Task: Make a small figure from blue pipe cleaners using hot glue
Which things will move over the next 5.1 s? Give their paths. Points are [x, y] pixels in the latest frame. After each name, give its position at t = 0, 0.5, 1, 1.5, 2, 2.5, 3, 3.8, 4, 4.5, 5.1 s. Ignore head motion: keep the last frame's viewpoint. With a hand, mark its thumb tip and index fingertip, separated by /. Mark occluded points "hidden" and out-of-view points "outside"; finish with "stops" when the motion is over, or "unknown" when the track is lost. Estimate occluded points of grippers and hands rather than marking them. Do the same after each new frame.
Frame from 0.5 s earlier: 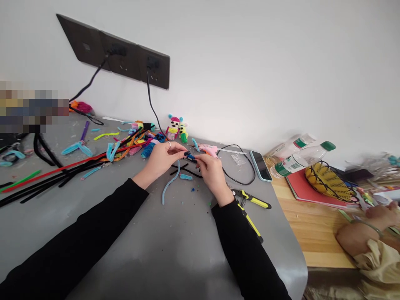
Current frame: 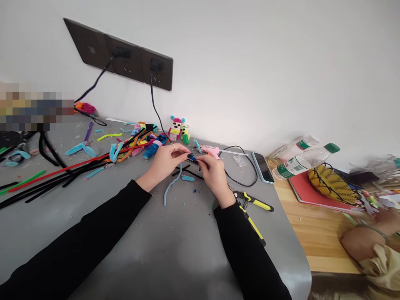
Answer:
dark blue pipe cleaner: [193, 157] [193, 160] [192, 158] [192, 159] [195, 158] [195, 158] [189, 154] [188, 154] [185, 153] [185, 153] [184, 149]
left hand: [194, 154]/[189, 156] [189, 156]/[188, 158] [187, 152]/[191, 146] [191, 157]/[193, 158] [191, 159]/[194, 161] [190, 157]/[194, 160] [184, 152]/[185, 152] [186, 152]/[185, 157] [183, 150]/[182, 155] [186, 151]/[182, 156] [185, 146]/[181, 151]
right hand: [198, 160]/[192, 162] [199, 161]/[192, 165] [199, 160]/[192, 158] [198, 159]/[194, 158] [197, 159]/[194, 157] [198, 157]/[196, 155] [199, 155]/[198, 156] [197, 156]/[195, 158] stops

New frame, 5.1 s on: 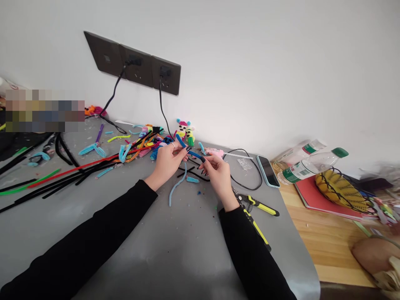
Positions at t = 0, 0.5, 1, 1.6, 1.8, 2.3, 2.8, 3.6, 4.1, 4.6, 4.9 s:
dark blue pipe cleaner: [189, 151] [181, 148] [171, 152] [164, 185] [165, 186] [127, 143] [162, 168] [180, 163] [180, 165] [178, 166] [175, 167]
long light blue pipe cleaner: [176, 185] [176, 185] [176, 185] [179, 170] [176, 173] [134, 155] [125, 150] stops
short folded light blue pipe cleaner: [193, 179] [193, 179] [193, 173] [186, 172] [185, 176] [142, 157] [107, 172] stops
black pipe cleaner: [195, 173] [195, 173] [191, 170] [182, 181] [180, 181] [135, 199] [132, 189] [127, 172] stops
left hand: [190, 148]/[186, 153] [178, 140]/[176, 146] [177, 141]/[170, 151] [177, 174]/[169, 179] [178, 172]/[167, 177] [128, 142]/[132, 146] [163, 153]/[157, 162] [187, 150]/[180, 159] [185, 152]/[179, 157] [184, 148]/[178, 153] [185, 147]/[184, 154]
right hand: [201, 157]/[201, 162] [196, 169]/[196, 164] [196, 175]/[193, 174] [192, 173]/[186, 168] [191, 177]/[183, 173] [143, 159]/[144, 156] [210, 154]/[218, 152] [214, 159]/[221, 155] [211, 164]/[217, 161] [210, 162]/[218, 159] [214, 157]/[225, 157]

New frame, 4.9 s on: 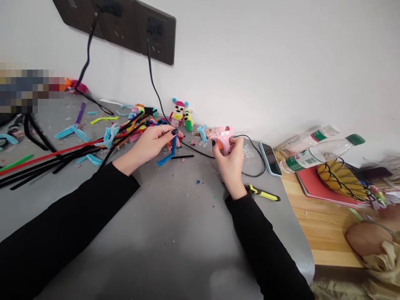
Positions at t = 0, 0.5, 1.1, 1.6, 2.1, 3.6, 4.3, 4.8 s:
dark blue pipe cleaner: [172, 154] [174, 168] [194, 162] [195, 165] [190, 141] [189, 151] [193, 154] [186, 149]
pink hot glue gun: [221, 135] [220, 137] [224, 134] [223, 133] [233, 132] [219, 136] [216, 136] [215, 137]
left hand: [183, 131]/[181, 139] [196, 155]/[185, 145] [181, 142]/[187, 138] [191, 162]/[192, 166] [192, 144]/[187, 141] [194, 149]/[185, 149] [192, 150]/[186, 152] [183, 136]/[180, 135]
right hand: [215, 143]/[228, 144] [215, 138]/[207, 145] [219, 136]/[213, 142] [217, 137]/[213, 142] [221, 135]/[221, 139] [210, 141]/[208, 141] unknown

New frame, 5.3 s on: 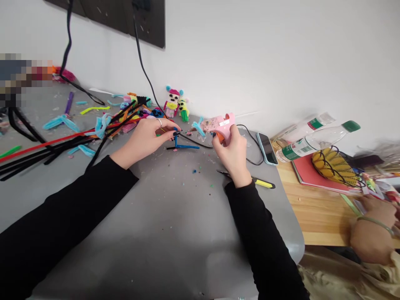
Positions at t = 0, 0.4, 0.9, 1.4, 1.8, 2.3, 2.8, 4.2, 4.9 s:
pink hot glue gun: [220, 125] [210, 134] [207, 136] [206, 137] [206, 137] [206, 137] [207, 137] [212, 136] [214, 134]
left hand: [176, 132]/[178, 130] [181, 137]/[181, 136] [180, 139]/[182, 139] stops
right hand: [216, 137]/[222, 138] [214, 145]/[217, 141] [211, 147]/[213, 144] [212, 148]/[213, 144] [212, 148]/[212, 143] [214, 148]/[214, 144] [215, 147]/[214, 143] [218, 146]/[217, 143] [221, 146]/[220, 143]

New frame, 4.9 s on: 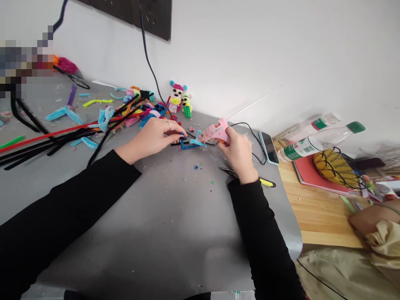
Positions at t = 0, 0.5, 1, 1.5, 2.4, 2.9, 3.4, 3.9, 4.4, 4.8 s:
dark blue pipe cleaner: [186, 148] [186, 148] [186, 148] [186, 148] [186, 148] [187, 148] [187, 148] [190, 147] [187, 126] [195, 127]
pink hot glue gun: [217, 132] [219, 132] [222, 132] [224, 133] [227, 132] [228, 133] [232, 132] [237, 122] [220, 125] [215, 131]
left hand: [182, 135]/[185, 137] [182, 135]/[186, 136] [183, 135]/[185, 136] [182, 135]/[185, 137] [183, 135]/[185, 136] [183, 135]/[185, 136] [183, 134]/[185, 136] [187, 133]/[186, 135] [173, 113]/[176, 115] [175, 117]/[181, 121]
right hand: [223, 144]/[223, 141] [225, 144]/[225, 141] [227, 143]/[228, 141] [230, 143]/[230, 142] [233, 143]/[234, 142] [234, 144]/[235, 143] [236, 144]/[238, 143] [227, 135]/[238, 130] [221, 137]/[224, 131] [218, 138]/[218, 132]

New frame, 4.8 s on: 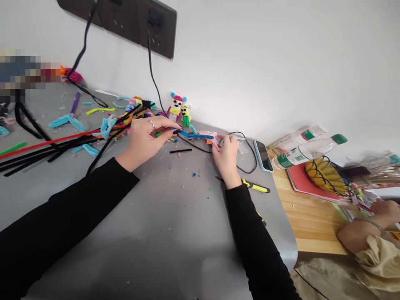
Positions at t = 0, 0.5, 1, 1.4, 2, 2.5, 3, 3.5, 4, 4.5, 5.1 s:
dark blue pipe cleaner: [194, 136] [199, 137] [204, 144] [205, 144] [203, 146] [200, 144] [200, 146] [199, 150] [199, 151] [197, 149] [196, 152]
left hand: [176, 126]/[180, 130] [180, 131]/[184, 133] [182, 137]/[187, 139] [185, 138]/[187, 138] [184, 135]/[186, 137] [184, 132]/[183, 133] [182, 133]/[184, 135] [184, 138]/[186, 142] [182, 137]/[185, 140] [181, 134]/[183, 137] [186, 139]/[187, 144]
right hand: [216, 145]/[215, 139] [200, 145]/[197, 144] [198, 146]/[196, 141] [197, 146]/[196, 143] [196, 148]/[196, 142] [216, 159]/[195, 138] [212, 161]/[194, 141] [202, 164]/[193, 146] [204, 168]/[192, 147] [210, 168]/[191, 145] [199, 162]/[192, 149]

